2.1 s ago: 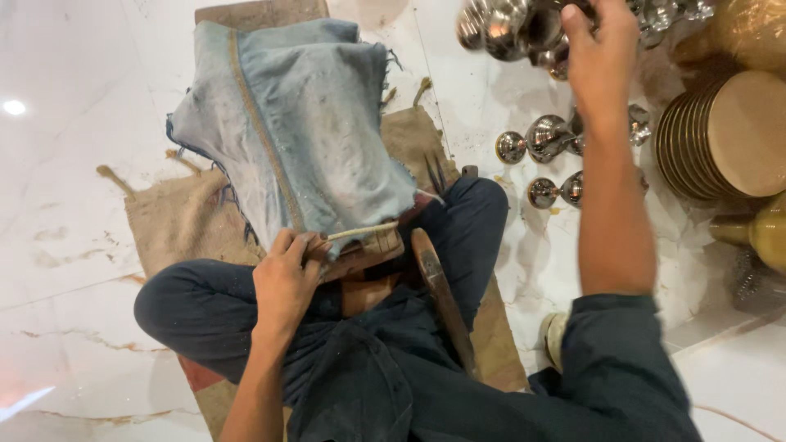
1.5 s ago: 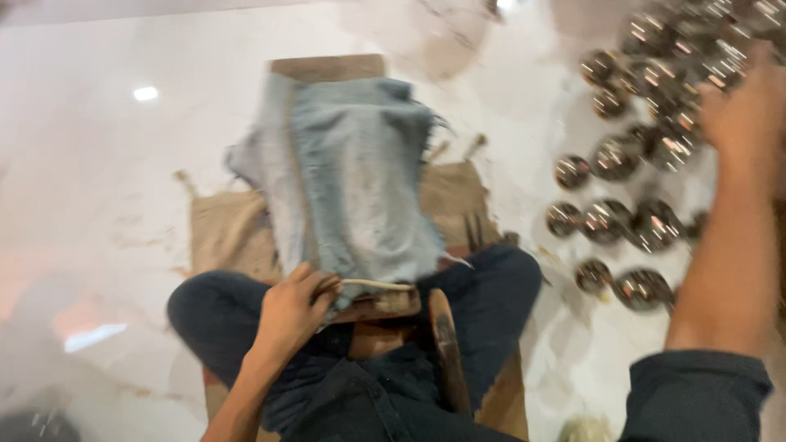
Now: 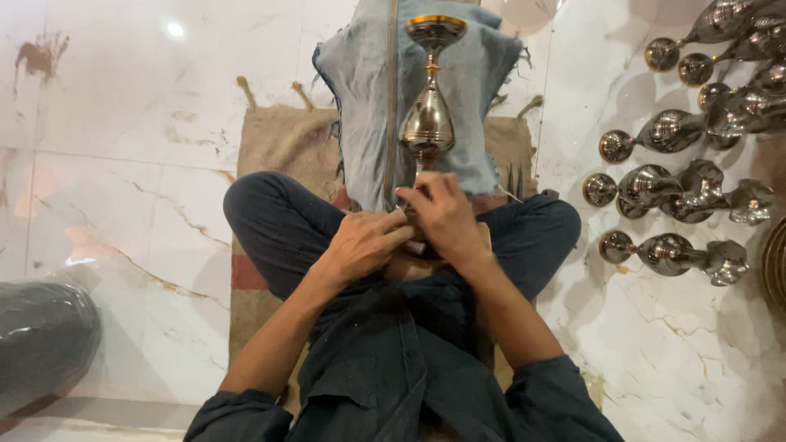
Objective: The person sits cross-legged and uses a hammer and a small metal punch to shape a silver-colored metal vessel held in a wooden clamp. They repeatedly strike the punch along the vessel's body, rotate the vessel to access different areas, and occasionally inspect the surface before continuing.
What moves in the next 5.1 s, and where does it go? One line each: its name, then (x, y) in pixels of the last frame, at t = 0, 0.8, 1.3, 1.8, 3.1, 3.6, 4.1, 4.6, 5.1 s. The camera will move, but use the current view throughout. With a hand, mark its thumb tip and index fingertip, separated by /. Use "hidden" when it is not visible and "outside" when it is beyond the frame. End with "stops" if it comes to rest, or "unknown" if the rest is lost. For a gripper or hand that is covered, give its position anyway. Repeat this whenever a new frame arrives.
polished silver metal vase: (427, 123) (426, 110) (428, 144) stops
wooden bat-shaped hammer: (484, 289) (484, 289) (484, 289) (568, 259) (590, 149) (573, 145) (602, 158) (581, 145) (566, 157)
small metal punch: (407, 244) (405, 214) (365, 96) (495, 94) (471, 98) (485, 110) (476, 111) (466, 111) (459, 123)
left hand: (401, 239)/(409, 230) (411, 191)/(404, 180) (357, 117)/(361, 90) (476, 119)/(505, 85) (466, 115)/(466, 100) (465, 123)/(489, 97) (460, 119)/(460, 114) (461, 126)/(459, 117) (450, 134)/(454, 127)
right hand: (407, 206)/(393, 186) (437, 194)/(425, 184) (485, 254)/(522, 221) (526, 280)/(568, 251) (566, 203)/(620, 155) (576, 189)/(618, 135) (589, 202)/(628, 160) (590, 185)/(630, 138) (609, 208)/(622, 154)

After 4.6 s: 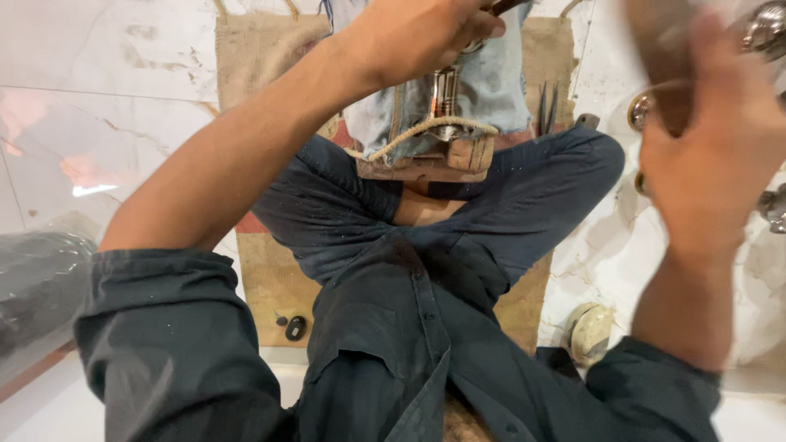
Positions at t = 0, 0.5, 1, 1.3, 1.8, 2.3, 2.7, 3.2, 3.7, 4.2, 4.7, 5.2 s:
wooden bat-shaped hammer: (664, 59) (621, 80) (711, 131) (661, 31) outside (679, 5) outside outside outside outside outside outside
small metal punch: (501, 6) (489, 25) (503, 13) (513, 4) (495, 4) outside (506, 5) (485, 28) outside (488, 18) (461, 29) outside
left hand: (493, 29)/(490, 16) (477, 41)/(483, 30) (485, 33)/(484, 28) (481, 33)/(502, 3) (479, 33)/outside (487, 22)/outside (486, 38)/outside (486, 52)/(487, 16) (494, 32)/outside (491, 46)/(502, 2) (491, 36)/(478, 22) (495, 35)/outside
right hand: (656, 112)/(737, 46) (674, 143)/(722, 72) (697, 134)/(721, 113) (658, 100)/(728, 40) (683, 109)/(720, 17) (682, 110)/(754, 39) (679, 97)/(718, 45) (688, 101)/(730, 1) (729, 107)/outside (729, 95)/(722, 25) (743, 106)/(687, 7) (750, 61)/outside

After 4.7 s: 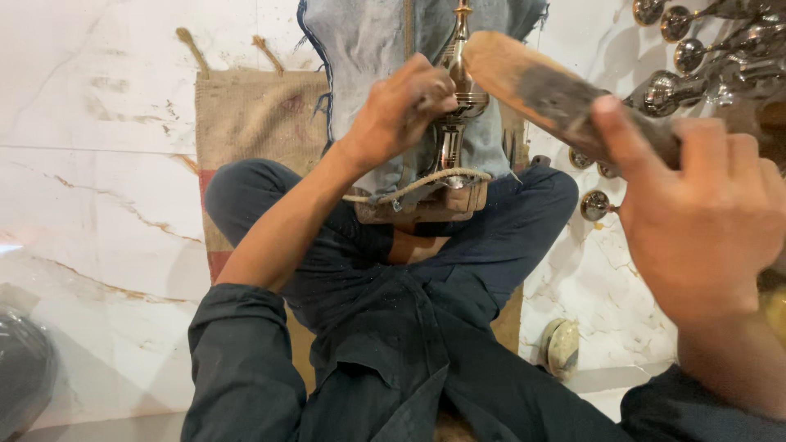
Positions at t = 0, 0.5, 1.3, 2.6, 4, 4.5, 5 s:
wooden bat-shaped hammer: (571, 106) (738, 102) (515, 98) (554, 137) (484, 268) (483, 265) (656, 158)
small metal punch: (430, 96) (458, 72) hidden (317, 75) (231, 109) (463, 44) (484, 58)
left hand: (455, 102)/(445, 91) (461, 104)/(473, 73) (450, 97)/(445, 75) (342, 81)/(320, 65) (252, 99)/(223, 84) (456, 75)/(475, 20) (460, 83)/(497, 44)
right hand: (649, 163)/(611, 101) (650, 133)/(695, 83) (641, 162)/(590, 92) (566, 186)/(593, 128) (457, 105)/(483, 41) (467, 281)/(492, 245) (557, 159)/(625, 130)

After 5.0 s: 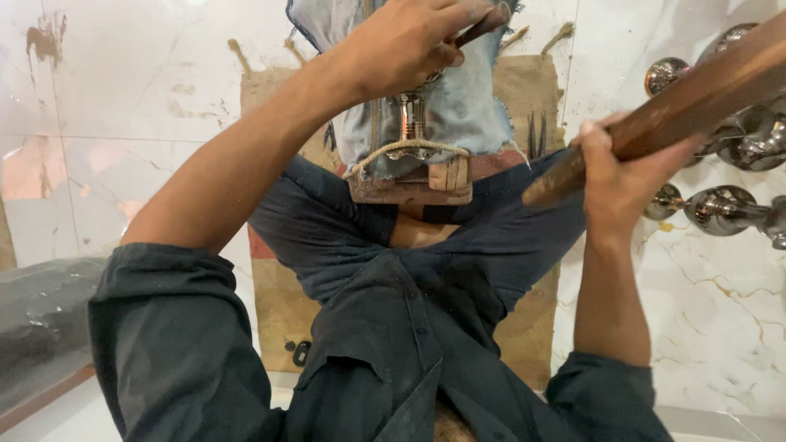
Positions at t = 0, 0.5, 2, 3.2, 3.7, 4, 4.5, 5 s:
wooden bat-shaped hammer: (669, 117) (576, 65) (630, 70) (706, 118) (509, 44) (604, 38) (640, 2) (473, 49)
small metal punch: (480, 27) (461, 37) (450, 40) (460, 42) (441, 66) (419, 43) (440, 52) (416, 72)
left hand: (459, 57)/(491, 9) (445, 65)/(462, 32) (454, 62)/(448, 46) (452, 71)/(447, 54) (450, 83)/(445, 56) (443, 64)/(435, 34) (447, 78)/(442, 42) (446, 78)/(432, 53)
right hand: (587, 136)/(674, 95) (597, 124)/(617, 50) (650, 134)/(707, 64) (715, 106)/(730, 86) (644, 107)/(629, 34) (655, 107)/(708, 16) (671, 73)/(653, 9) (643, 110)/(598, 24)

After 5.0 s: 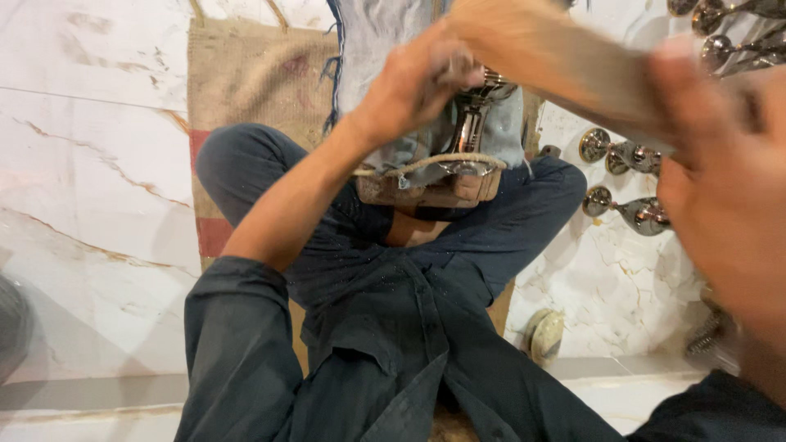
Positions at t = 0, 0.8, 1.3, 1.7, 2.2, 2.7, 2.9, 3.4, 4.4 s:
polished silver metal vase: (489, 85) (489, 85) (489, 85) (489, 85) (494, 59) (491, 104) stops
wooden bat-shaped hammer: (589, 79) (561, 57) (591, 166) (502, 322) (502, 322) (502, 322) (484, 255) (626, 162) (654, 134)
small metal punch: (452, 66) (444, 64) (271, 21) (244, 42) (234, 52) (301, 6) (489, 10) (546, 40) (524, 42)
left hand: (481, 78)/(478, 50) (470, 78)/(458, 64) (299, 29)/(273, 9) (267, 31)/(233, 9) (260, 38)/(224, 14) (340, 25)/outside (489, 54)/(509, 1) (515, 63)/(563, 27) (510, 62)/(501, 42)
right hand: (688, 153)/(691, 75) (675, 85)/(629, 30) (555, 208)/(608, 170) (477, 213)/(491, 196) (465, 159)/(467, 154) (472, 201)/(500, 180) (455, 266)/(490, 226) (547, 190)/(615, 154) (573, 171)/(660, 137)

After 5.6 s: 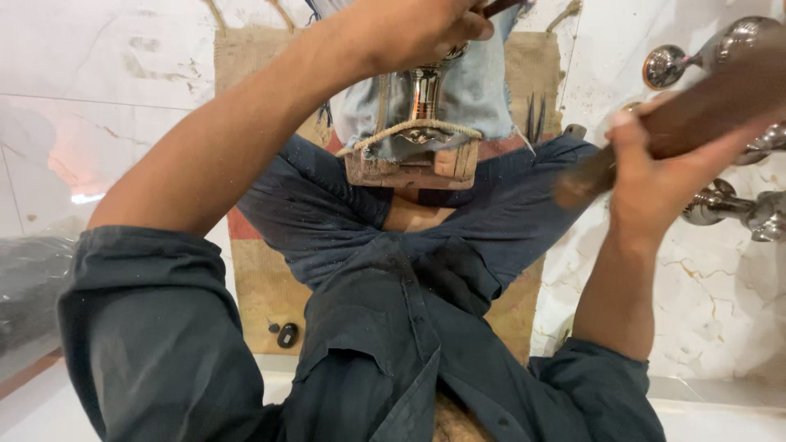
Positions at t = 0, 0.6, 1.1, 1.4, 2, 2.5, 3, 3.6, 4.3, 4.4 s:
wooden bat-shaped hammer: (694, 117) (671, 81) (691, 98) (672, 73) (651, 66) (622, 51) (649, 48) (622, 143) (732, 90) (723, 46)
small metal punch: (501, 7) (489, 21) (478, 21) (472, 21) (476, 17) (479, 12) (453, 11) outside outside (450, 12)
left hand: (483, 33)/(482, 18) (458, 40)/(480, 15) (453, 38)/(465, 31) (463, 42)/(465, 31) unknown
right hand: (629, 131)/(776, 90) (624, 132)/(685, 54) (636, 141)/(735, 88) (632, 118)/(697, 59) (668, 148)/(706, 64) (664, 127)/(711, 80) (646, 124)/(635, 38) (553, 187)/(650, 141) (655, 117)/(727, 48) (665, 112)/(711, 46)

